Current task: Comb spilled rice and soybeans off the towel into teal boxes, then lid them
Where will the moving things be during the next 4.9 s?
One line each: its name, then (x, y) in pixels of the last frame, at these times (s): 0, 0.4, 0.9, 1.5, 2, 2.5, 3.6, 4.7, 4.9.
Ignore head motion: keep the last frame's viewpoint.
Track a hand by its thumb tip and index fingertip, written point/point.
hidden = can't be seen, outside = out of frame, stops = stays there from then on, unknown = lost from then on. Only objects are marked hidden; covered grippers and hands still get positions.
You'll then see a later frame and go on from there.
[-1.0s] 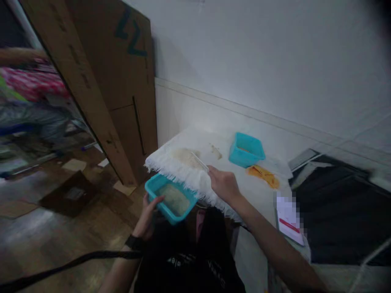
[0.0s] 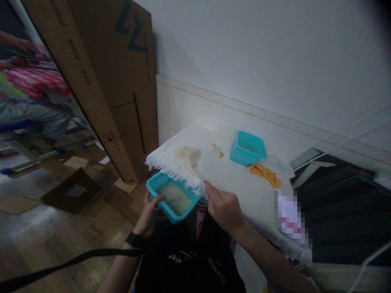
white plastic comb: (195, 175) (208, 169) (195, 186) (204, 173) (197, 179) (187, 188) (189, 178) stops
right hand: (211, 193)/(202, 183) (221, 180)/(215, 174) (217, 202)/(203, 193) (220, 188)/(212, 181) (215, 194)/(204, 185) (211, 205)/(198, 197) (209, 192)/(197, 185) stops

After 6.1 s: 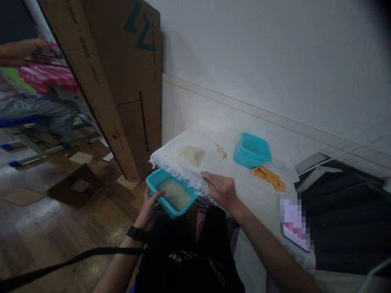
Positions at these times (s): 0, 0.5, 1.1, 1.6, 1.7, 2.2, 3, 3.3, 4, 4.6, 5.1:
white plastic comb: (191, 169) (182, 175) (184, 163) (175, 177) (180, 177) (202, 169) (218, 170) (214, 172) (206, 179) (213, 165) (206, 168)
right hand: (208, 180)/(198, 175) (204, 188)/(192, 182) (198, 168)/(191, 165) (196, 194)/(183, 187) (198, 187)/(188, 182) (211, 166)/(212, 165) (225, 170)/(227, 165) (222, 171)/(222, 166) (213, 176)/(213, 171) (222, 164)/(224, 160) (214, 167)/(213, 161)

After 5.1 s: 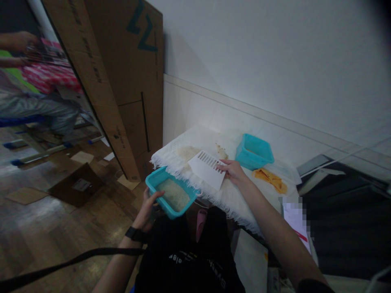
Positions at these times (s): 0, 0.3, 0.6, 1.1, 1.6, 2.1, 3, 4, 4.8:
white plastic comb: (208, 169) (203, 175) (205, 159) (202, 159) (200, 171) (196, 158) (224, 152) (207, 163) (207, 173)
right hand: (215, 168)/(215, 162) (214, 171)/(213, 165) (214, 156)/(215, 150) (210, 157)/(210, 151) (207, 166)/(206, 160) (202, 154)/(203, 149) (231, 152)/(232, 146) (218, 173)/(213, 169) (221, 185)/(215, 180)

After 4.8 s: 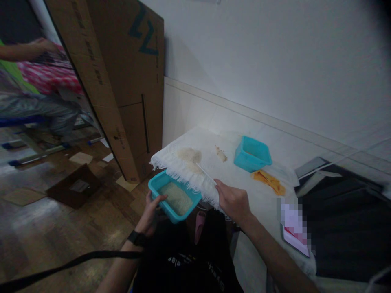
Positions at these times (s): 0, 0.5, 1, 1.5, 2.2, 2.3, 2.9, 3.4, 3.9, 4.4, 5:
teal plastic box: (175, 196) (176, 197) (175, 196) (175, 195) (174, 194) (174, 195) (173, 194) (172, 194) (172, 194) (171, 193) (168, 192)
white plastic comb: (206, 174) (203, 176) (194, 184) (207, 173) (197, 178) (194, 181) (193, 165) (189, 175) (193, 173) (190, 168) (185, 166)
left hand: (167, 194)/(158, 188) (168, 193)/(158, 187) (168, 193)/(158, 187) (167, 192)/(158, 186) (165, 191)/(156, 185) (165, 191)/(155, 185) (164, 191)/(155, 186) (164, 192)/(154, 185) (164, 191)/(154, 185) (162, 192)/(153, 185) (159, 190)/(151, 184)
right hand: (220, 187)/(213, 181) (216, 189)/(211, 183) (215, 202)/(201, 194) (221, 183)/(216, 179) (213, 189)/(204, 184) (213, 193)/(202, 189) (206, 172)/(201, 169) (208, 184)/(198, 181) (209, 181)/(202, 178) (206, 177)/(199, 174) (199, 174)/(193, 171)

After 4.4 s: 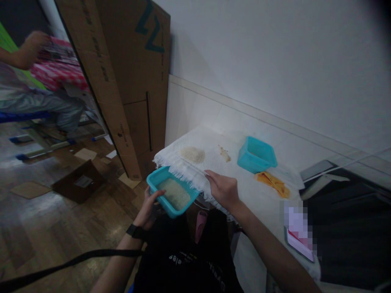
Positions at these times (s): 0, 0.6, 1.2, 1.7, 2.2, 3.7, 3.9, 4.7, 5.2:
teal plastic box: (173, 191) (171, 190) (171, 190) (170, 189) (169, 189) (172, 192) (172, 193) (178, 198) (178, 198)
white plastic comb: (194, 167) (188, 165) (188, 173) (183, 174) (189, 153) (212, 151) (218, 149) (212, 165) (219, 161)
right hand: (210, 177)/(203, 173) (203, 173)/(196, 170) (206, 182)/(196, 177) (202, 184)/(193, 180) (195, 151)/(195, 150) (219, 147)/(221, 149) (228, 149)/(229, 150) (224, 170)/(218, 168) (225, 164)/(224, 163)

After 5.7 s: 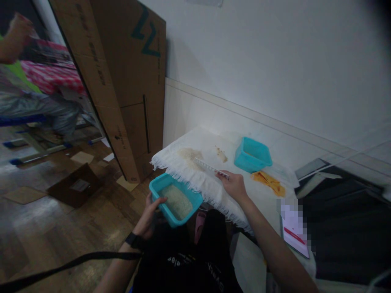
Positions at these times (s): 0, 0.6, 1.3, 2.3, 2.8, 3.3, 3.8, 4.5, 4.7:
teal plastic box: (176, 199) (176, 200) (177, 199) (177, 198) (176, 197) (175, 197) (173, 195) stops
white plastic comb: (211, 170) (214, 170) (208, 174) (201, 196) (204, 184) (204, 190) (201, 175) (201, 167) (195, 167)
right hand: (218, 174)/(214, 173) (223, 175)/(220, 174) (218, 182)/(215, 181) (212, 207)/(206, 204) (215, 191)/(209, 188) (216, 199)/(206, 194) (211, 183)/(207, 182) (210, 174)/(207, 173) (205, 172)/(202, 170)

